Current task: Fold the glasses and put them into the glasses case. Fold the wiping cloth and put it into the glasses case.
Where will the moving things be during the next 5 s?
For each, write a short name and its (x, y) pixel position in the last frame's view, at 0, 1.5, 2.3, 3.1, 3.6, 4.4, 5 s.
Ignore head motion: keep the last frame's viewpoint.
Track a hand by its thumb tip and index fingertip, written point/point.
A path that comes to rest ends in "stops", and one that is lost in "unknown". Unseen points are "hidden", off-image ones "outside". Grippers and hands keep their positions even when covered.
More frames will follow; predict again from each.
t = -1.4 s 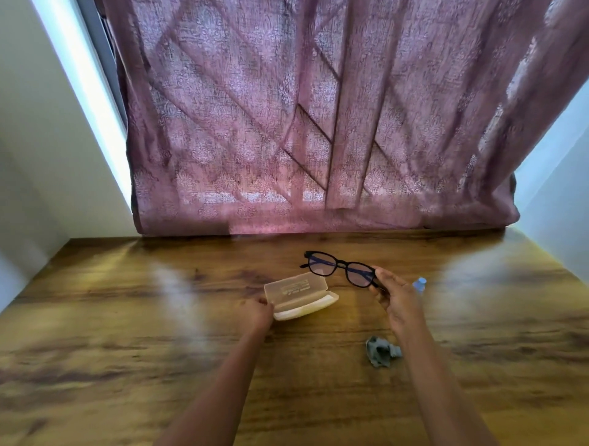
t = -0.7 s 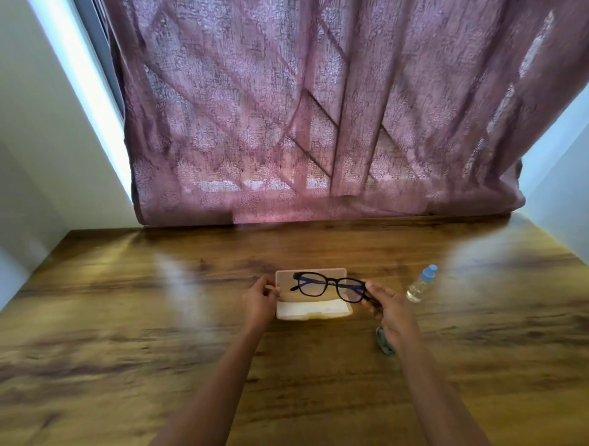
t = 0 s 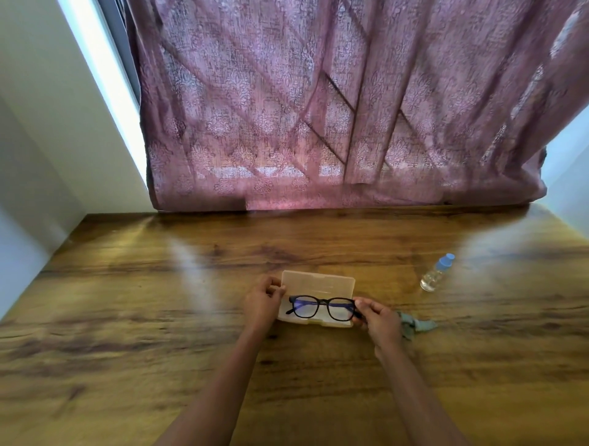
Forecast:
grey-green wiping cloth: (413, 325) (413, 325) (413, 325) (413, 325) (416, 327) (458, 271) (444, 258)
left hand: (282, 286)/(281, 285) (283, 308)/(283, 305) (284, 300)/(281, 301) (388, 286)/(386, 281) (399, 318)/(399, 313) (446, 254)/(433, 249) (415, 230)/(414, 229)
right hand: (357, 302)/(354, 300) (344, 305)/(348, 301) (346, 305)/(345, 298) (426, 300)/(419, 297) (421, 325)/(425, 324) (426, 217)/(424, 204) (446, 201)/(429, 209)

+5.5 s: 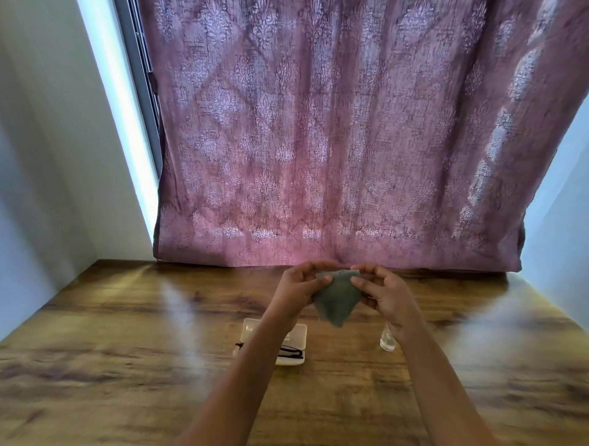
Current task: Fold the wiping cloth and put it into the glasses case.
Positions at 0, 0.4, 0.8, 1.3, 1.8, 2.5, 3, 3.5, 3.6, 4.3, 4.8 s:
grey-green wiping cloth: (338, 296) (333, 291) (333, 288) (326, 285) (342, 285) (335, 302) (329, 293) (331, 285) (330, 290) (328, 299) (325, 309)
left hand: (331, 279)/(336, 268) (337, 272)/(330, 258) (331, 270)/(329, 260) (316, 256)/(322, 240) (336, 282)/(328, 249) (326, 275)/(358, 288) (326, 277)/(332, 282) (323, 277)/(316, 262) (325, 279)/(310, 252) (321, 281)/(327, 287) (325, 307)/(329, 302)
right hand: (351, 279)/(353, 270) (346, 267)/(348, 249) (342, 266)/(343, 245) (337, 268)/(335, 248) (343, 259)/(341, 247) (334, 269)/(333, 261) (349, 265)/(345, 274) (346, 275)/(342, 268) (341, 281)/(340, 270) (338, 280)/(337, 284) (339, 300)/(333, 304)

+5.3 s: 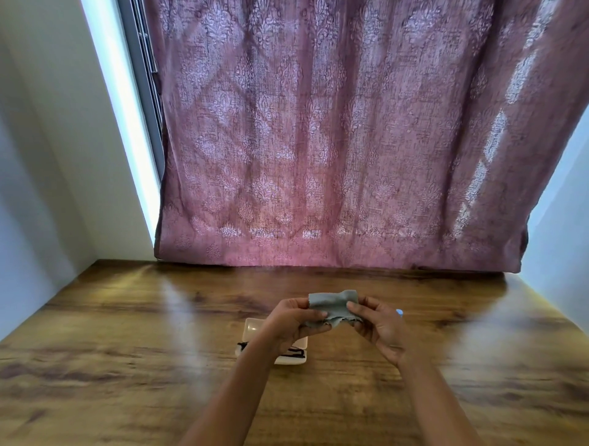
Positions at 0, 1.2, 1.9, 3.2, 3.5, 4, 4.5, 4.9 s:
translucent plastic glasses case: (273, 342) (273, 342) (273, 342) (270, 333) (269, 334) (273, 336) (274, 333) (276, 330)
grey-green wiping cloth: (333, 307) (339, 313) (320, 313) (274, 323) (270, 339) (274, 341) (280, 339) hidden
left hand: (326, 318)/(332, 308) (331, 304)/(333, 303) (297, 304)/(298, 305) (251, 313)/(253, 312) (252, 317)/(253, 313) (250, 322)/(252, 318) (243, 304)/(254, 320) (255, 322)/(256, 317)
right hand: (344, 306)/(342, 299) (346, 310)/(344, 308) (330, 301)/(331, 300) (280, 318)/(280, 318) (282, 334)/(284, 334) (285, 337)/(299, 338) (311, 314)/(312, 317) (306, 324)/(305, 327)

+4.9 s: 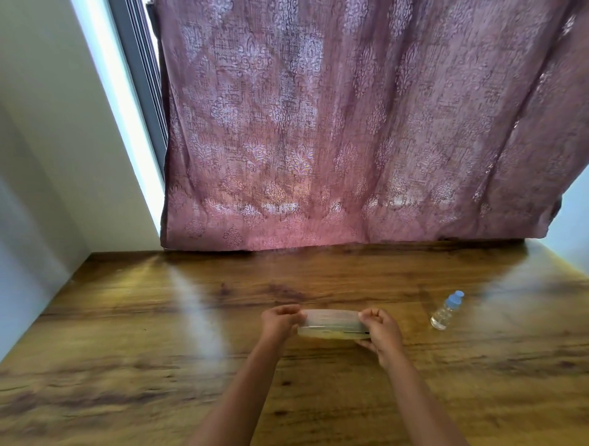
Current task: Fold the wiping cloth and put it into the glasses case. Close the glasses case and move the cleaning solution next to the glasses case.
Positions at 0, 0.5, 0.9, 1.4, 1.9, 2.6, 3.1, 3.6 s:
translucent plastic glasses case: (332, 325) (336, 315) (336, 319) (337, 353) (338, 381) stops
left hand: (304, 316)/(302, 310) (308, 314)/(301, 311) (309, 320)/(302, 315) (306, 336)/(298, 341) (307, 368)/(300, 369) (377, 300)/(369, 296) (431, 298)/(431, 291) (430, 307)/(431, 298)
right hand: (359, 313)/(360, 317) (358, 310)/(363, 311) (359, 313)/(362, 312) (364, 340)/(363, 340) (361, 367)/(363, 363) (460, 327)/(467, 324) (458, 319)/(458, 305) (448, 317)/(447, 302)

